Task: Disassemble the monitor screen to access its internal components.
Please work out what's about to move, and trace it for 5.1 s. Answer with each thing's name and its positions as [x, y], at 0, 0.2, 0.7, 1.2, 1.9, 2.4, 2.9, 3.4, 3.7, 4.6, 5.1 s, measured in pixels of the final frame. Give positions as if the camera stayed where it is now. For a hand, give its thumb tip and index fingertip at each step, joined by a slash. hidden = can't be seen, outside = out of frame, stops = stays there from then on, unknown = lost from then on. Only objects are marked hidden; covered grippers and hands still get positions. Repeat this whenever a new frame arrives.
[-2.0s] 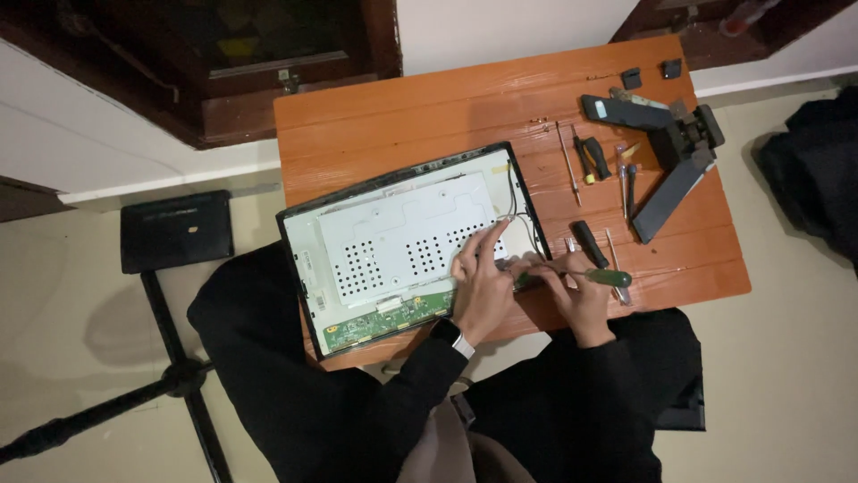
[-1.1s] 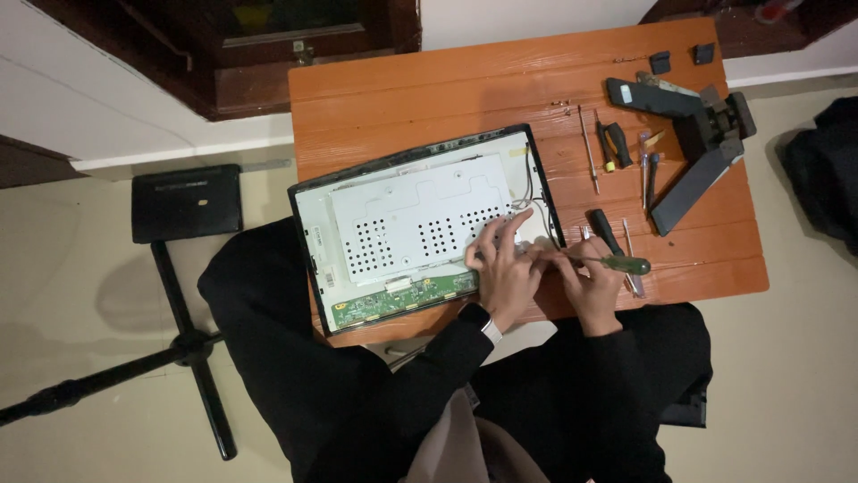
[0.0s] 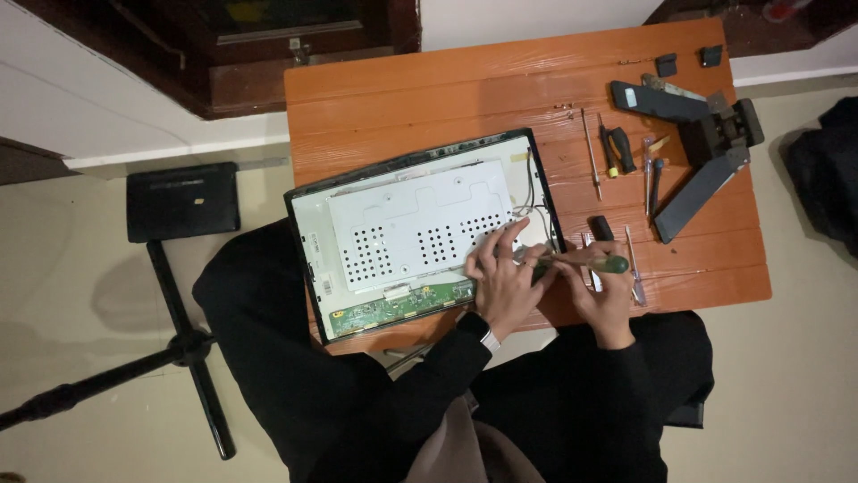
long green-handled screwdriver: [591, 263] [591, 261] [609, 267] [606, 265] [615, 271] [606, 266] [594, 270] [598, 268] [586, 272] [607, 271] [603, 269]
left hand: [559, 263]/[536, 254] [558, 263]/[536, 251] [558, 261]/[535, 255] [540, 260]/[529, 266] [549, 269]/[533, 270] [565, 284]/[538, 255] [558, 277]/[540, 257] [559, 283]/[538, 268] [561, 281]/[541, 263] [566, 275]/[547, 261] [561, 271]/[544, 228]
right hand: [560, 260]/[562, 260] [558, 259]/[561, 260] [565, 259]/[562, 265] [557, 261]/[559, 258] [639, 287]/[629, 281] [622, 276]/[611, 268] [589, 275]/[581, 275] [616, 265]/[620, 266] [596, 275]/[611, 267] [620, 259]/[648, 276] [619, 251]/[644, 251]

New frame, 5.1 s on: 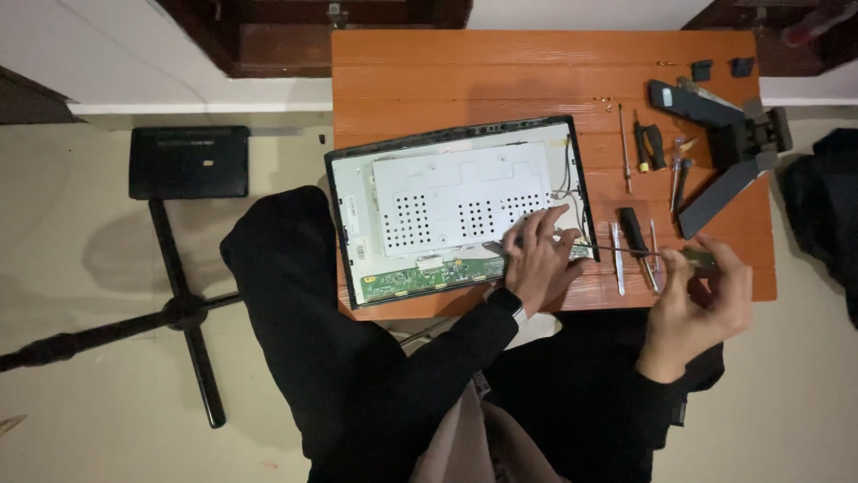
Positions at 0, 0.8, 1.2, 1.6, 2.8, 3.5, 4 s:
left hand: [590, 259]/[575, 215] [588, 267]/[570, 252] [592, 266]/[569, 244] [590, 264]/[571, 250] [590, 263]/[574, 241] [591, 265]/[571, 241] [597, 263]/[571, 231]
right hand: [670, 236]/[696, 238] [680, 261]/[677, 249] [682, 258]/[677, 252] [688, 258]/[678, 249] [675, 249]/[677, 247] [662, 246]/[669, 245] [653, 239]/[670, 244]

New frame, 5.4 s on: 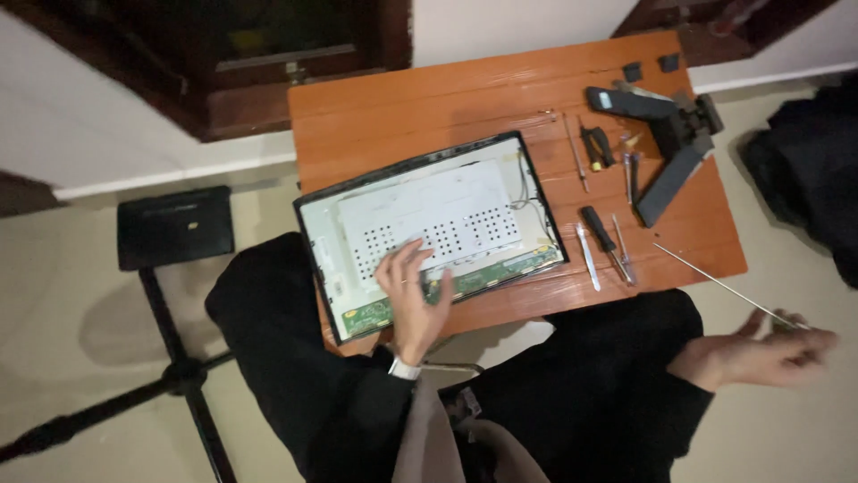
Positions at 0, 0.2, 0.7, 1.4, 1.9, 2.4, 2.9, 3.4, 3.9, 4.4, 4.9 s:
long green-handled screwdriver: [741, 295] [746, 302] [784, 318] [759, 313] [759, 308] [761, 309] [764, 313] [707, 293] [584, 294] [560, 292] [551, 293]
left hand: [449, 270]/[434, 249] [448, 274]/[433, 255] [449, 270]/[436, 251] [449, 270]/[438, 254] [449, 270]/[439, 256] [449, 269]/[440, 256] [448, 271]/[439, 257] [446, 271]/[436, 257] [441, 277]/[433, 263] [430, 275]/[433, 262] [400, 283]/[406, 265]
right hand: [832, 340]/[799, 339] [819, 351]/[783, 340] [822, 350]/[803, 344] [817, 345]/[796, 342] [814, 337]/[796, 332] [814, 338]/[799, 332] [817, 346]/[801, 340] [771, 328]/[738, 315] [644, 295]/[625, 294] [613, 287]/[598, 288] [604, 290]/[589, 292]

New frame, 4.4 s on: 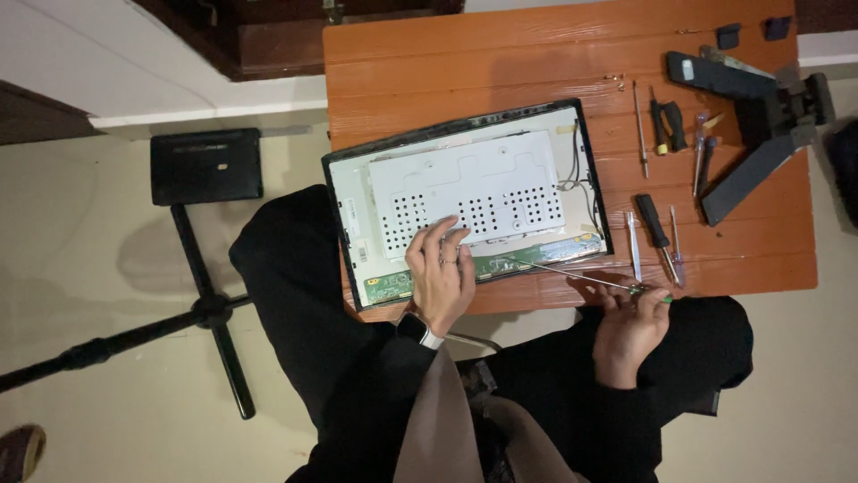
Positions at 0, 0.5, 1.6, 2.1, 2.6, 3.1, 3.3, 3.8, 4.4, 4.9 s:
long green-handled screwdriver: [603, 282] [591, 281] [568, 276] [567, 274] [567, 272] [568, 273] [568, 273] [570, 274] stops
left hand: [464, 248]/[468, 233] [431, 254]/[438, 235] [450, 264]/[432, 213] stops
right hand: [667, 284]/[648, 282] [654, 286]/[636, 286] [630, 274]/[620, 268] [631, 271]/[619, 267] [629, 273]/[620, 268] [631, 274]/[621, 268] [632, 274]/[623, 267] [632, 275]/[624, 271] [634, 280]/[625, 272] [629, 280]/[625, 281]

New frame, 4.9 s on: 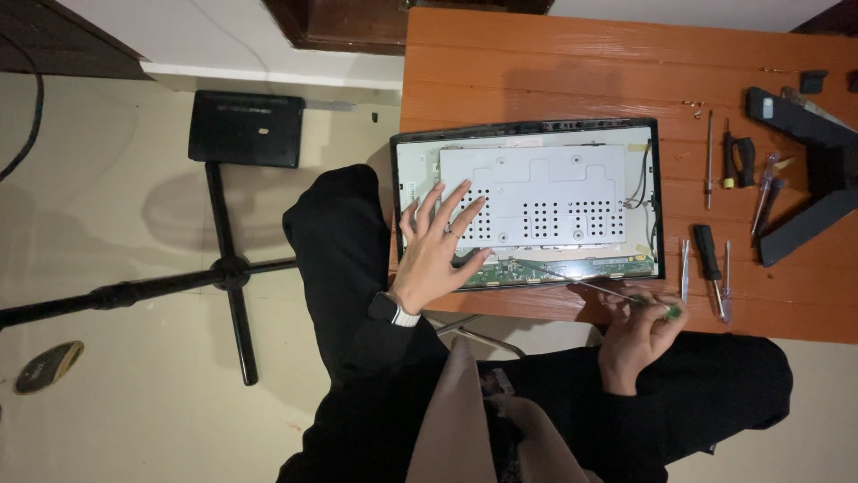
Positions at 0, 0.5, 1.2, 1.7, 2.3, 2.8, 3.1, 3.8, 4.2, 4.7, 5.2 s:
long green-handled screwdriver: [605, 291] [611, 297] [603, 310] [591, 320] [583, 322] [573, 322] [575, 322] [578, 322] [593, 316] [584, 315] [583, 318]
left hand: [490, 251]/[485, 200] [489, 252]/[484, 201] [491, 250]/[484, 201] [474, 239]/[483, 200] [481, 238]/[484, 197] [487, 243]/[482, 198] [483, 244]/[482, 197] [484, 239]/[482, 196] [481, 236]/[481, 196] [506, 262]/[499, 256] [508, 263]/[509, 261]
right hand: [665, 299]/[660, 300] [664, 313]/[670, 308] [638, 327]/[656, 332] [615, 345]/[638, 341] [607, 348]/[628, 353] [597, 354]/[608, 365] [601, 357]/[612, 367] [596, 356]/[601, 360] [622, 342]/[640, 339] [611, 338]/[630, 340] [610, 342]/[627, 342]

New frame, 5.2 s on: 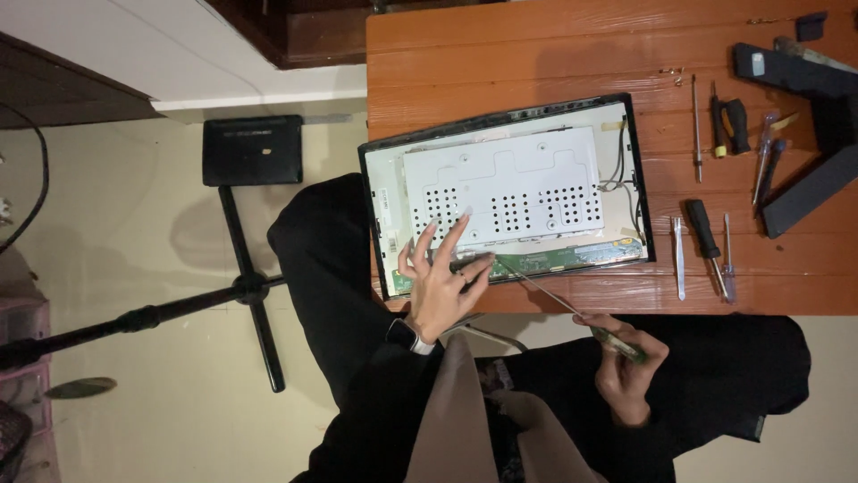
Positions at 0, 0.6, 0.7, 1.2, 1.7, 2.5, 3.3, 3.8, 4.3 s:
long green-handled screwdriver: [578, 315] [588, 310] [591, 309] [604, 309] [620, 312] [622, 312] [646, 241] [533, 263] [526, 264]
left hand: [493, 265]/[495, 262] [492, 267]/[495, 265] [496, 269]/[501, 255] [484, 271]/[489, 257] [485, 269]/[494, 257] [487, 270]/[496, 257] [483, 271]/[460, 254] [482, 272]/[461, 247] [485, 272]/[467, 243]
right hand: [608, 339]/[625, 338] [617, 333]/[638, 332] [625, 333]/[643, 330] [637, 331]/[654, 328] [659, 334]/[672, 329] [660, 331]/[674, 326] [675, 247]/[679, 217] [532, 265]/[538, 242] [528, 269]/[537, 244]

